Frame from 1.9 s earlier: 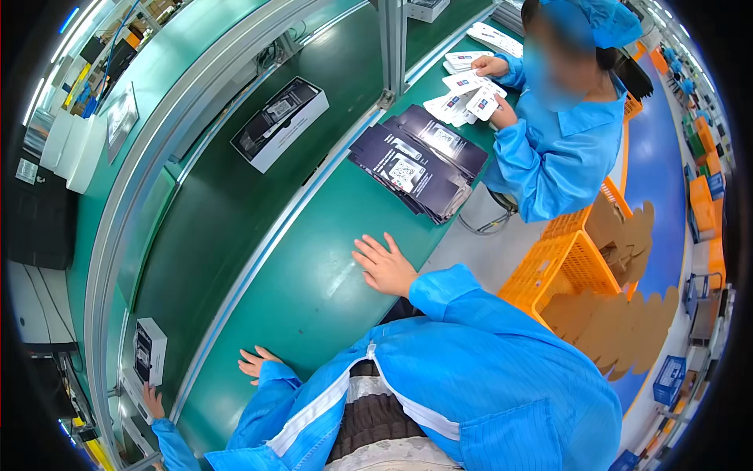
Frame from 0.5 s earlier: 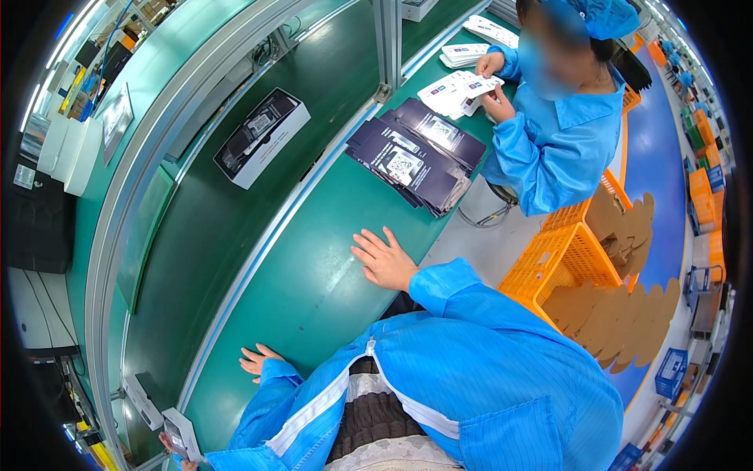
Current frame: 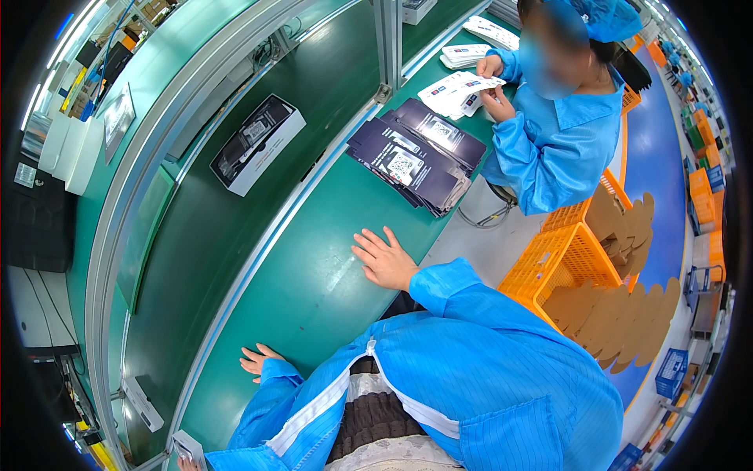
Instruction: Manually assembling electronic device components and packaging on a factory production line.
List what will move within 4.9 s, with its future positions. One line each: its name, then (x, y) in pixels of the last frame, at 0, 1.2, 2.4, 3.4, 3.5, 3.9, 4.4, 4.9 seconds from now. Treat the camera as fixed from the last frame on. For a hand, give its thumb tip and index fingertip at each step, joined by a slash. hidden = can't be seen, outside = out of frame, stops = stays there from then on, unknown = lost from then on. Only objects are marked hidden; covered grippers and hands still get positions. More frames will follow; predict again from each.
white printed box lid: (267, 153) (267, 153) (267, 153) (267, 153) (267, 153) (267, 153) (216, 142) (213, 153)
black box tray with device: (255, 140) (255, 140) (255, 140) (255, 140) (255, 140) (255, 140) (206, 131) (202, 143)
bunch of leaflets and cards: (254, 134) (254, 134) (254, 134) (254, 134) (254, 134) (254, 134) (207, 126) (204, 138)

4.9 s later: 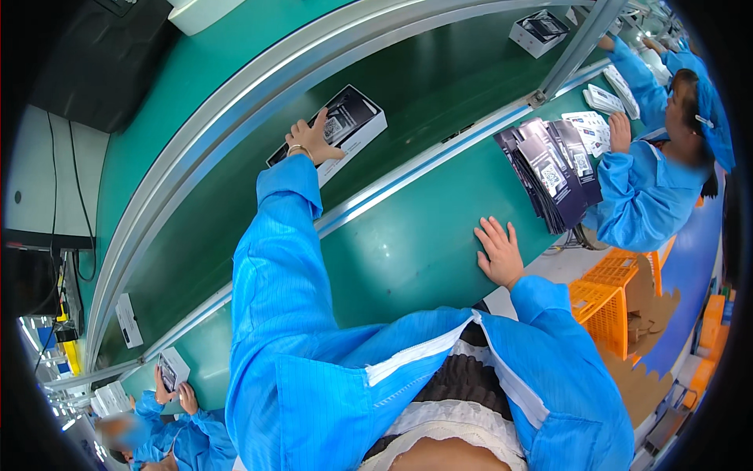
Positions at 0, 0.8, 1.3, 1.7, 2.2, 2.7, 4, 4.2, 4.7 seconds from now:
white printed box lid: (341, 148) (402, 240) (399, 241) (401, 240) (401, 244) (401, 247) stops
black box tray with device: (329, 132) (401, 235) (397, 236) (399, 236) (399, 240) (401, 243) stops
bunch of leaflets and cards: (333, 125) (423, 237) (414, 229) (414, 223) (411, 226) (410, 228) (411, 232) (412, 230) (397, 222)
left hand: (338, 157)/(324, 109) (429, 272)/(403, 225) (418, 260)/(397, 226) (413, 254)/(392, 221) (405, 248)/(385, 214) (404, 248)/(385, 215) (415, 267)/(399, 228) (412, 267)/(398, 225) (384, 266)/(385, 227)
right hand: (483, 254)/(479, 231) (474, 240)/(474, 223) (461, 226)/(453, 231) (470, 220)/(465, 220) (463, 225)/(458, 216) (457, 230)/(457, 214) (457, 233)/(455, 213) (455, 235)/(450, 216) (452, 239)/(446, 221)

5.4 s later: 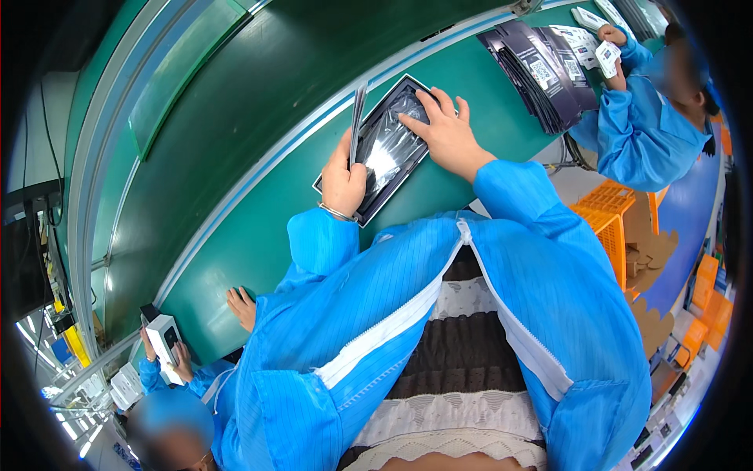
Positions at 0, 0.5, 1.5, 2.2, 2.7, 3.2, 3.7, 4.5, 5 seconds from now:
white printed box lid: (380, 151) (380, 151) (388, 136) (390, 140) (388, 159) (394, 161) (428, 145) (459, 123) (471, 123)
black box tray with device: (381, 148) (381, 148) (388, 133) hidden hidden (358, 162) (380, 170) (335, 181) (380, 153)
bunch of leaflets and cards: (358, 127) (355, 125) (395, 125) (353, 131) (347, 161) (352, 161) (344, 162) (281, 176) (377, 145)
left hand: (354, 166)/(352, 128) (354, 166)/(350, 130) (410, 166)/(386, 105) (368, 141)/(399, 120) (375, 171)/(398, 140) (382, 172)/(400, 144) (379, 175)/(391, 149) (306, 179)/(324, 162) (402, 160)/(362, 129)
right hand: (433, 132)/(405, 116) (449, 147)/(420, 130) (452, 140)/(469, 115) (409, 131)/(415, 98) (407, 152)/(407, 107) (417, 154)/(420, 110) (448, 135)/(440, 100) (500, 99)/(466, 98) (510, 99)/(478, 98)

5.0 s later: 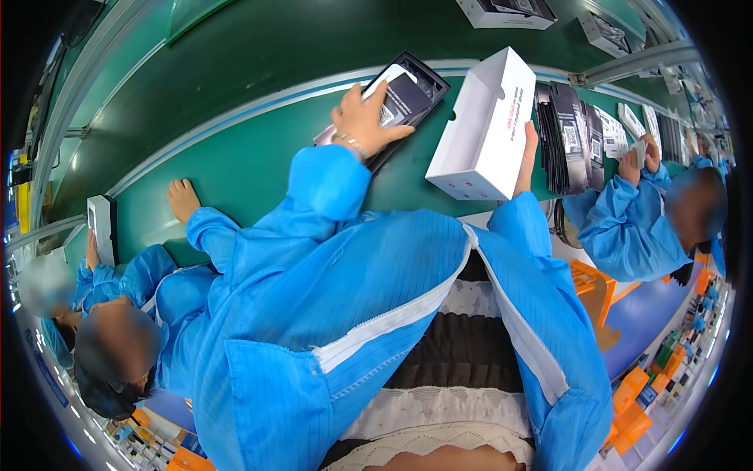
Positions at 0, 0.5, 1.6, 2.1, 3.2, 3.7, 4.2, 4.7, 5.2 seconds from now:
white printed box lid: (485, 126) (425, 120) (418, 120) (382, 108) (418, 126) (404, 122) (339, 149) (324, 183) (292, 149)
black box tray with device: (386, 114) (373, 124) (362, 123) hidden hidden hidden hidden hidden hidden
bunch of leaflets and cards: (387, 106) (373, 121) (366, 123) hidden hidden hidden hidden hidden hidden
left hand: (402, 131)/(379, 86) (358, 146)/(331, 130) (406, 197)/(391, 149) (328, 133)/(333, 123) (400, 130)/(381, 112) (408, 165)/(367, 109) (376, 171)/(349, 86) (331, 182)/(303, 138) (284, 169)/(284, 158)
right hand: (530, 123)/(500, 110) (471, 106)/(473, 108) (466, 72)/(476, 72) (419, 68)/(437, 63) (439, 103)/(436, 92) (441, 128)/(444, 85) (408, 175)/(416, 90) (457, 161)/(448, 113) (433, 131)/(439, 94)

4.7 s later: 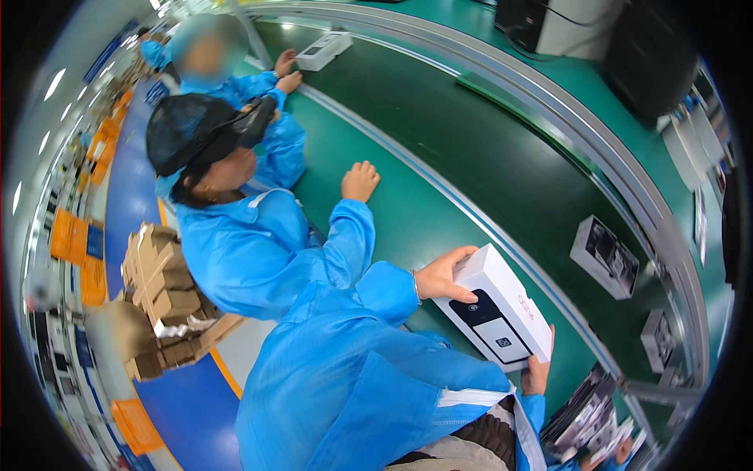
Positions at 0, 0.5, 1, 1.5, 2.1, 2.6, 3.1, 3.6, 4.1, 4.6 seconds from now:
white printed box lid: (494, 309) (492, 271) (490, 148) (478, 150) stops
left hand: (473, 301)/(481, 256) (446, 252)/(447, 243) (476, 148)/(467, 163) (458, 271)/(459, 256) (417, 340)/(433, 318) (427, 334)/(437, 313) (431, 335)/(441, 313) (437, 332)/(443, 311) stops
right hand: (527, 362)/(546, 330) (529, 331)/(554, 314) (500, 363)/(521, 351) (503, 358)/(523, 346) (518, 354)/(532, 344) (525, 381)/(538, 372) (538, 384)/(550, 376) (541, 383)/(553, 375) unknown

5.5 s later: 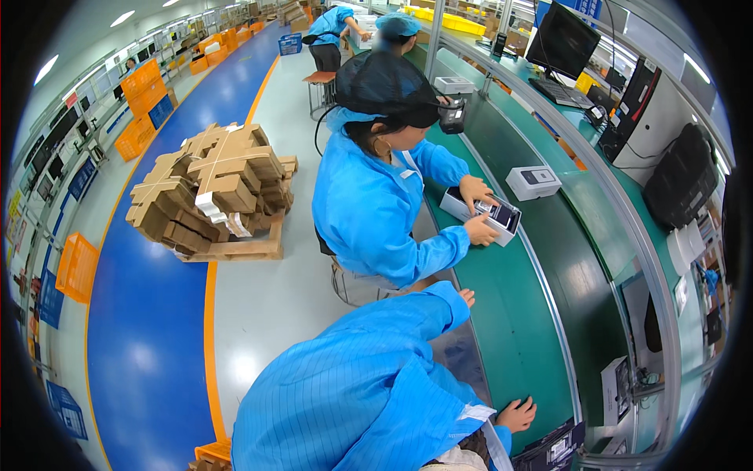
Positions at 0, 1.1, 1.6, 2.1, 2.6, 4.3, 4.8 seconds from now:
left hand: (462, 309)/(472, 300) (454, 311)/(468, 301) (440, 319)/(458, 300) (488, 318)/(498, 306) (495, 319)/(506, 307) (500, 342)/(514, 330) (500, 343)/(515, 331)
right hand: (521, 402)/(532, 400) (517, 404)/(531, 404) (511, 403)/(526, 403) (507, 405)/(522, 405) (507, 408)/(522, 407) (509, 431)/(523, 434) (508, 433)/(521, 437)

